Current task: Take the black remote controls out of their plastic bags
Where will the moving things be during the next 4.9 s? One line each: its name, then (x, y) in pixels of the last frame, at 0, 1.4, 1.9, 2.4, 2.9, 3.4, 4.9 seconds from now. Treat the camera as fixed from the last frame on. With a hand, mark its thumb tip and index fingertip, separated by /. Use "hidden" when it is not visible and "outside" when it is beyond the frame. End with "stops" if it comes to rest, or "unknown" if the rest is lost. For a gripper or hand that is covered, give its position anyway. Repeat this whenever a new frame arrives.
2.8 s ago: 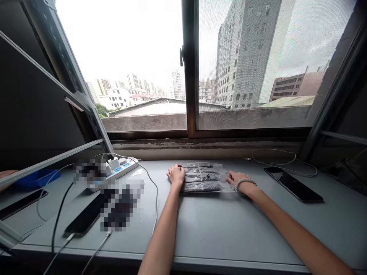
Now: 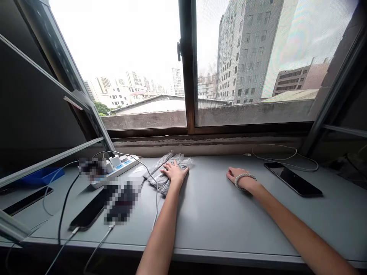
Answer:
black remote control: (168, 184) (170, 183) (171, 183) (171, 183) (197, 177) (202, 173) (223, 164)
black remote control: (159, 177) (166, 172) stops
clear plastic bag: (173, 178) (175, 177) (177, 177) (176, 178) (204, 174) (208, 171) (187, 174)
clear plastic bag: (163, 173) (170, 168) stops
left hand: (188, 168)/(173, 162) (185, 169)/(182, 166) (186, 170)/(184, 166) (187, 170)/(181, 166) (213, 175)/(211, 166) (219, 174)/(218, 163) (195, 160)/(191, 165)
right hand: (229, 174)/(231, 177) (226, 170)/(227, 172) (226, 170)/(225, 171) (225, 170)/(224, 171) (227, 162)/(223, 169) (225, 165)/(224, 171) (237, 158)/(236, 159)

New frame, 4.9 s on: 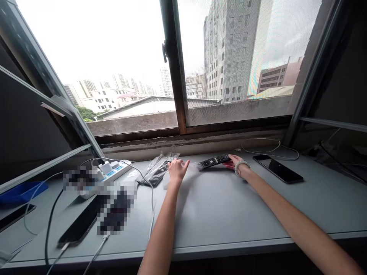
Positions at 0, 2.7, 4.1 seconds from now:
black remote control: (216, 161) (200, 164) (200, 164)
black remote control: (159, 174) (160, 173) (195, 168)
clear plastic bag: (162, 170) (167, 166) (202, 165)
left hand: (189, 160)/(185, 165) (171, 167)/(170, 158) (206, 170)/(204, 160)

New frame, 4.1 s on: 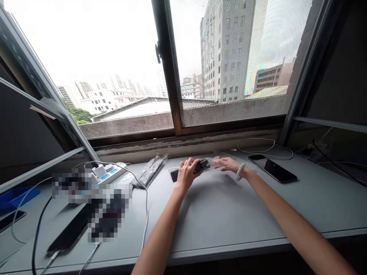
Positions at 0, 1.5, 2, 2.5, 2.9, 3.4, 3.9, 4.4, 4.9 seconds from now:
black remote control: (190, 170) (204, 169) (199, 175) stops
clear plastic bag: (197, 167) (176, 162) (177, 156) (194, 156) (199, 166) (227, 151) (226, 148) (220, 157) (219, 158)
left hand: (201, 172)/(200, 161) (176, 165)/(178, 170) (177, 162)/(178, 165) (187, 163)/(187, 160) (194, 169)/(196, 164) (205, 174)/(196, 162) (204, 173)/(197, 162) (203, 171)/(196, 162) (172, 167)/(169, 161)
right hand: (215, 162)/(211, 164) (218, 157)/(214, 158) (209, 176)/(208, 168) (205, 170)/(212, 154) (207, 165)/(204, 165) (240, 154)/(235, 153) (243, 148)/(237, 143) (235, 160)/(233, 157) (233, 161)/(235, 152)

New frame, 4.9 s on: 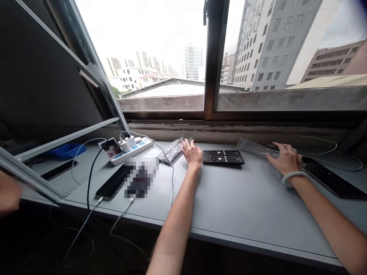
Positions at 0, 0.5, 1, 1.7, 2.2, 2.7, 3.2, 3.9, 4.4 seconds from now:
black remote control: (177, 154) (177, 155) (177, 154) (210, 151) (213, 153) (216, 152) (219, 150) (235, 143) (252, 139)
clear plastic bag: (255, 148) (258, 144) (252, 149) (282, 155) (282, 155) (282, 155) (282, 155) hidden hidden
clear plastic bag: (179, 150) (180, 151) (180, 150) (223, 147) (223, 151) (226, 153) (227, 152) (221, 146) (219, 144)
left hand: (197, 148)/(193, 142) (191, 152)/(183, 146) (188, 154)/(180, 147) (216, 153)/(216, 146) (227, 157)/(222, 148) (229, 157)/(225, 148) (227, 156)/(229, 146) (216, 151)/(217, 143) (210, 148)/(207, 143)
right hand: (267, 155)/(271, 146) (273, 150)/(270, 148) (262, 158)/(263, 155) (250, 146)/(245, 147) (250, 148)/(244, 152) (240, 153)/(237, 153) (241, 152)/(238, 155) (258, 140)/(253, 143) (266, 134)/(262, 137)

